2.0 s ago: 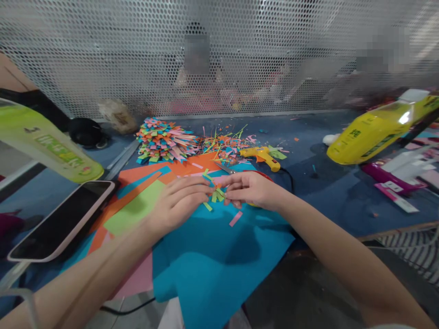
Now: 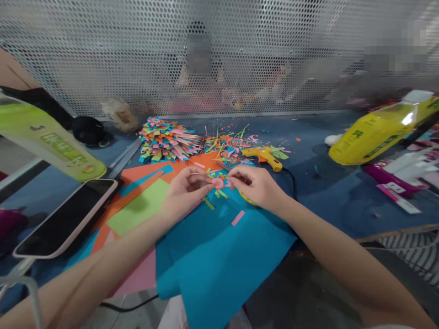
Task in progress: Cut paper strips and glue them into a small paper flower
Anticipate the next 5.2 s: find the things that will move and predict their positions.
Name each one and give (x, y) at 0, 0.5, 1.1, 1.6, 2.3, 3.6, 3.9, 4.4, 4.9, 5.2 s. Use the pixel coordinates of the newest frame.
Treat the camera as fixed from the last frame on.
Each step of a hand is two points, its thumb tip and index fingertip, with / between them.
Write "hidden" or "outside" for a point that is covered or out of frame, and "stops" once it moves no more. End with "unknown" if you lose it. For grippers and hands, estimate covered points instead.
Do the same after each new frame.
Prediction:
small multicolored paper flower: (219, 183) (219, 184) (219, 185) (221, 189) (222, 192) (210, 181) (212, 183) (206, 177) stops
yellow hot glue gun: (264, 155) (264, 155) (264, 155) (264, 155) (264, 155) (264, 149) (266, 146) (273, 140) (264, 136) (263, 139)
left hand: (218, 186)/(206, 177) (218, 187)/(207, 178) (219, 187)/(207, 178) (207, 197)/(211, 196) (207, 203)/(212, 207) (210, 184)/(201, 173) (213, 187)/(205, 176) (207, 182)/(197, 173) (207, 178)/(203, 168) (207, 179)/(206, 165)
right hand: (230, 180)/(229, 183) (230, 179)/(229, 184) (229, 180)/(228, 185) (226, 182)/(225, 189) (227, 190)/(225, 188) (263, 155)/(272, 151) (267, 152)/(276, 150) (270, 152)/(276, 147) (264, 154)/(271, 141) (263, 155)/(270, 144)

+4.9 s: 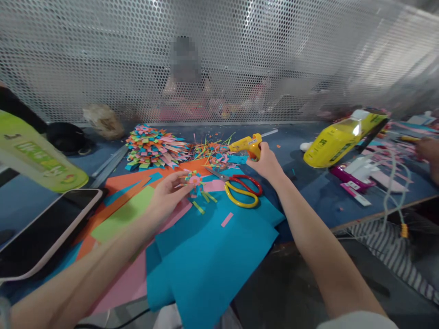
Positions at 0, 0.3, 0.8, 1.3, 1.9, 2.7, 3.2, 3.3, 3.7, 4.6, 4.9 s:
small multicolored paper flower: (194, 181) (194, 182) (194, 180) (195, 186) (194, 185) (194, 187) (197, 188) (201, 190) (207, 193) (208, 197) (209, 197)
yellow hot glue gun: (248, 144) (247, 147) (246, 149) (244, 151) (245, 151) (246, 151) (248, 159) (252, 162) stops
left hand: (197, 183)/(193, 174) (197, 184)/(196, 171) (197, 183)/(195, 168) (196, 182)/(196, 173) (193, 182)/(196, 173) (194, 183)/(197, 176) (199, 193)/(203, 185) (196, 195)/(204, 188) (194, 200)/(198, 202) (201, 208)/(191, 211) (199, 209)/(199, 215)
right hand: (248, 160)/(255, 148) (247, 161)/(254, 151) (247, 162)/(253, 153) (246, 163)/(252, 155) (245, 164)/(252, 154) (247, 163)/(252, 154) (244, 160)/(252, 157) (227, 169)/(231, 178) (210, 195)/(210, 206) (212, 198)/(217, 203) (211, 198)/(218, 202)

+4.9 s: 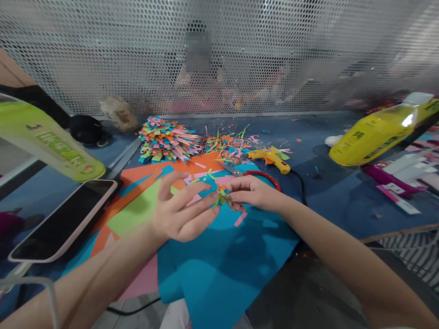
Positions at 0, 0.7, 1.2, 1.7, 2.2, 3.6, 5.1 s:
small multicolored paper flower: (222, 196) (229, 197) (231, 197) (230, 195) (229, 196) (238, 167) (234, 179)
left hand: (212, 208)/(211, 214) (212, 202)/(219, 206) (213, 202)/(221, 204) (212, 204)/(220, 207) (213, 206)/(219, 208) (208, 189)/(209, 184) (218, 180)/(211, 168)
right hand: (225, 196)/(232, 201) (226, 194)/(228, 202) (228, 194)/(231, 199) (228, 193)/(229, 199) (227, 192)/(229, 199) (240, 164)/(244, 171) (236, 175)/(243, 186)

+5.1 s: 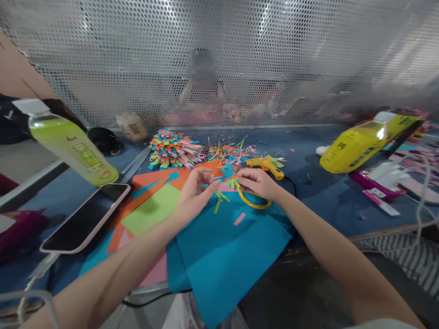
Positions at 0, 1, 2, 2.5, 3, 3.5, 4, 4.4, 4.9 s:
small multicolored paper flower: (233, 182) (204, 186) hidden hidden hidden hidden hidden hidden hidden
yellow hot glue gun: (266, 165) (266, 165) (266, 165) (263, 163) (273, 151) (251, 151) (244, 158) stops
green paper strip: (217, 207) (217, 206) hidden hidden hidden (216, 177) stops
left hand: (220, 182)/(214, 173) (211, 190)/(207, 172) (216, 194)/(223, 193) (216, 194)/(224, 192) (218, 189)/(221, 187) (216, 182)/(214, 178) stops
right hand: (235, 178)/(241, 188) (220, 203)/(222, 202) (343, 203)/(328, 189) (259, 168)/(275, 163) (269, 158)/(277, 157) (255, 164)/(263, 150) (251, 167)/(254, 155) (251, 167)/(253, 158) (252, 167)/(253, 159)

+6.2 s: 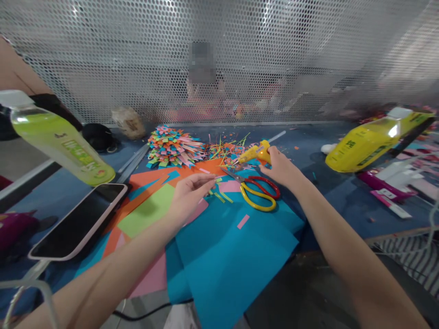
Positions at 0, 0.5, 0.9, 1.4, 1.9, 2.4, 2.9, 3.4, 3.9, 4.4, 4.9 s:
small multicolored paper flower: hidden hidden hidden hidden (206, 189) (207, 176) (215, 184) (226, 193) (227, 194) (227, 192) (226, 189)
yellow hot glue gun: (256, 154) (268, 164) stops
green paper strip: (219, 180) (222, 175) (223, 177) (232, 176) (237, 168) (237, 170) (237, 176) (238, 188) (235, 191) (233, 192) (231, 188)
left hand: (217, 181)/(216, 177) (220, 180)/(216, 170) (221, 182)/(210, 171) (227, 189)/(219, 174) (205, 196)/(210, 186) (206, 172)/(205, 174) (221, 186)/(218, 184) (214, 200)/(227, 195) (215, 200)/(224, 195) (216, 200)/(225, 194) (221, 196)/(223, 187)
right hand: (259, 167)/(264, 157) (230, 181)/(221, 180) (229, 184)/(220, 185) (233, 177)/(231, 180) (242, 172)/(240, 170) (242, 172)/(245, 171) (244, 177)/(243, 176) (251, 196)/(242, 193) (247, 199)/(239, 196) (245, 202)/(237, 197) (238, 194)/(232, 185)

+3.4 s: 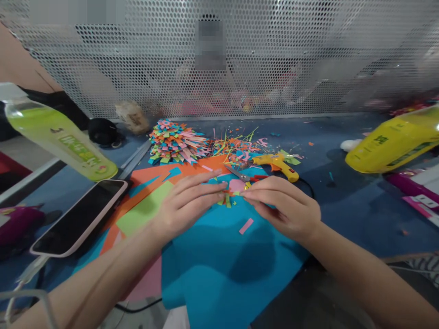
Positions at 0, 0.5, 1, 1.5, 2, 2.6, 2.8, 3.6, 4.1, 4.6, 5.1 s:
small multicolored paper flower: (226, 196) (227, 197) (227, 196) (226, 191) (228, 193) (229, 193) (229, 192) (230, 193) (227, 187) (235, 197) (237, 198)
green paper strip: (238, 193) (235, 196) (234, 196) (232, 191) (237, 186) (240, 185) (239, 182) (239, 183) hidden hidden hidden
left hand: (213, 203)/(226, 199) (213, 203)/(224, 199) (215, 203)/(225, 198) (221, 199)/(223, 190) (228, 199)/(221, 178) (227, 198)/(220, 178) (227, 196)/(219, 178) (229, 198)/(220, 180) (216, 193)/(217, 182) (211, 202)/(225, 199) (215, 202)/(227, 203)
right hand: (254, 203)/(243, 200) (249, 206)/(239, 202) (247, 209)/(237, 204) (239, 198)/(233, 188) (240, 189)/(239, 193) (239, 190)/(238, 193) (242, 185)/(237, 190) (241, 188)/(235, 187) (247, 183)/(233, 178) (234, 194)/(238, 202) (235, 193)/(238, 202)

